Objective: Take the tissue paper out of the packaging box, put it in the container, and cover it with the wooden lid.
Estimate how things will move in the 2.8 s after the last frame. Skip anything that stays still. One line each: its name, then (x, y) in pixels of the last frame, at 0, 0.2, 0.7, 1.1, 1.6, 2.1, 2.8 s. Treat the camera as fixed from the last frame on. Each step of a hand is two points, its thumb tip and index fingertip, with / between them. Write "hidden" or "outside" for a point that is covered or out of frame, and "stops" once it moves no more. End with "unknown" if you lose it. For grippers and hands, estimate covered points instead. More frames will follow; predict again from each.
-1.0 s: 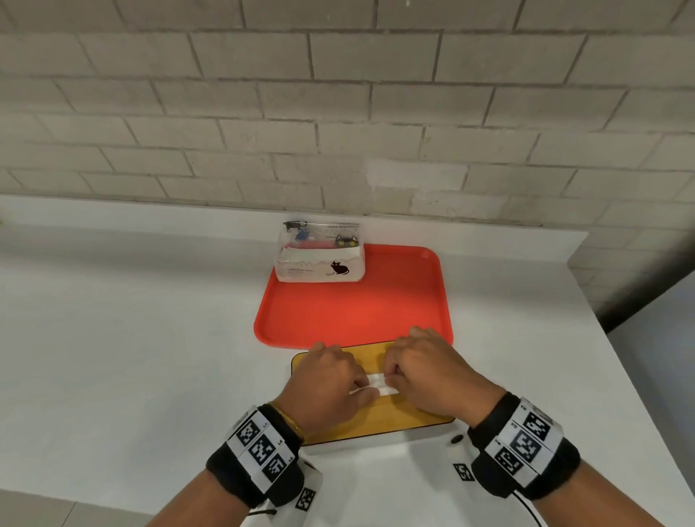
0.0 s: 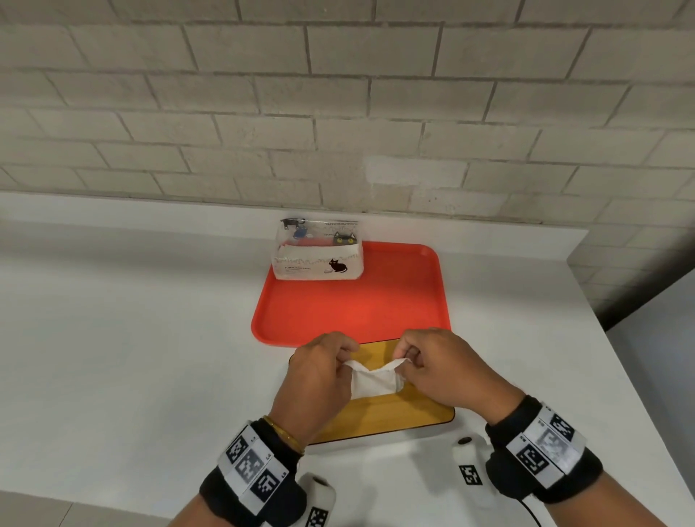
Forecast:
white tissue container with wooden lid: (372, 393) (372, 393) (372, 393) (372, 393) (392, 407) (533, 312) (513, 261)
white tissue paper: (375, 380) (372, 384) (366, 384) (365, 379) (390, 396) (534, 302) (516, 246)
left hand: (341, 367)/(356, 351) (340, 374)/(348, 363) (323, 362)/(326, 364) (309, 395)/(287, 356) (348, 461)/(331, 369) (474, 351)/(469, 281) (486, 280)/(476, 252)
right hand: (400, 364)/(396, 367) (403, 368)/(399, 373) (400, 369)/(397, 368) (439, 329)/(429, 337) (463, 434)/(447, 379) (603, 366)/(587, 321) (571, 279)/(562, 254)

